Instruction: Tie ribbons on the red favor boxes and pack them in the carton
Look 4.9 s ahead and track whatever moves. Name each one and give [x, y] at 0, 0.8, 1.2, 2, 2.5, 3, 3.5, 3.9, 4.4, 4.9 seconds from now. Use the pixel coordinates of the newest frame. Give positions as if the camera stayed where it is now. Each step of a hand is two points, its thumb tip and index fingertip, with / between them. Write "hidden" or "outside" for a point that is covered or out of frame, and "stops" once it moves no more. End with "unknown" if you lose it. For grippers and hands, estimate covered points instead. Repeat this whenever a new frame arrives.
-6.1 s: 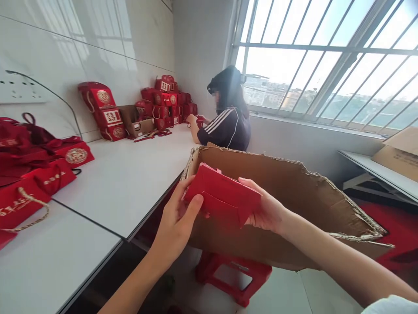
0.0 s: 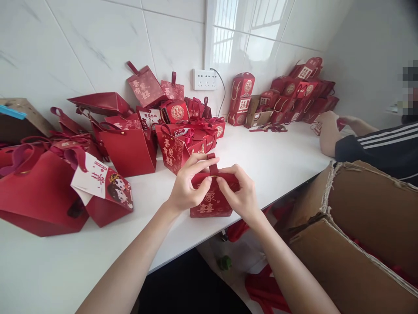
red floral favor box with gold characters: [211, 195] [212, 197] [212, 193] [274, 247] [291, 258] [296, 259] [296, 262] [303, 272] [282, 267] [262, 270]
left hand: [209, 177]/[222, 161] [210, 175]/[220, 161] [209, 173]/[215, 155] [299, 274]/[255, 207] [338, 286]/[286, 236] outside/[259, 230] outside/[268, 237] outside/[272, 242] outside/[253, 237] [266, 219]/[273, 211]
right hand: [220, 178]/[218, 176] [220, 175]/[218, 179] [219, 173]/[217, 177] [299, 231]/[285, 232] [311, 235]/[298, 238] [369, 247]/[358, 210] [365, 256]/[363, 224] [368, 232]/[362, 235] [322, 222]/[309, 211] [278, 223]/[270, 215]

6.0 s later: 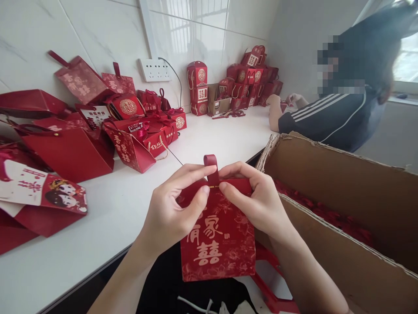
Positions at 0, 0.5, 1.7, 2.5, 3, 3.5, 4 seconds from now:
red floral favor box with gold characters: [217, 232] [220, 225] [334, 183] outside [389, 247] [368, 263] [377, 236]
left hand: [206, 187]/[218, 168] [208, 187]/[222, 168] [330, 134]/[323, 138] [317, 223]/[327, 209] [322, 222]/[322, 216] [324, 221]/[316, 216] [326, 220]/[316, 213]
right hand: [222, 184]/[218, 178] [225, 185]/[222, 173] [413, 193]/[330, 194] outside unknown

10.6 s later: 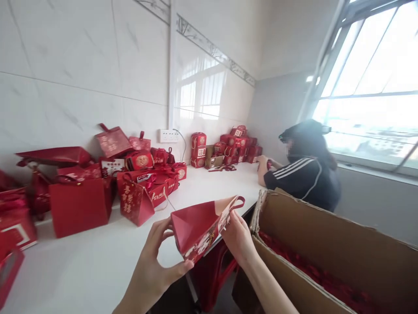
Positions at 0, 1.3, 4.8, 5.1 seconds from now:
red favor box with cartoon couple: [202, 227] [275, 238] hidden hidden
plain red favor box with window: [8, 274] hidden outside outside
left hand: [189, 252]/[175, 217] [264, 222]/[258, 211] [3, 226]/outside outside
right hand: [229, 210]/[225, 210] [287, 235]/[286, 233] unknown

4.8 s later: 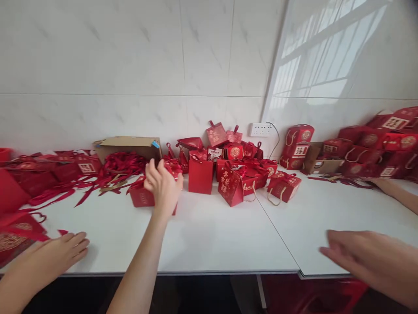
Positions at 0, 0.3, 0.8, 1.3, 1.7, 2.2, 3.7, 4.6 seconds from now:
plain red favor box with window: [168, 194] [185, 199] [229, 235] [239, 238] [240, 237] [240, 238] outside outside
left hand: [182, 174]/[171, 162] [173, 183]/[176, 183] [228, 206]/[224, 192] [236, 206]/[245, 207] [233, 213]/[247, 204] [235, 211]/[246, 203] outside outside

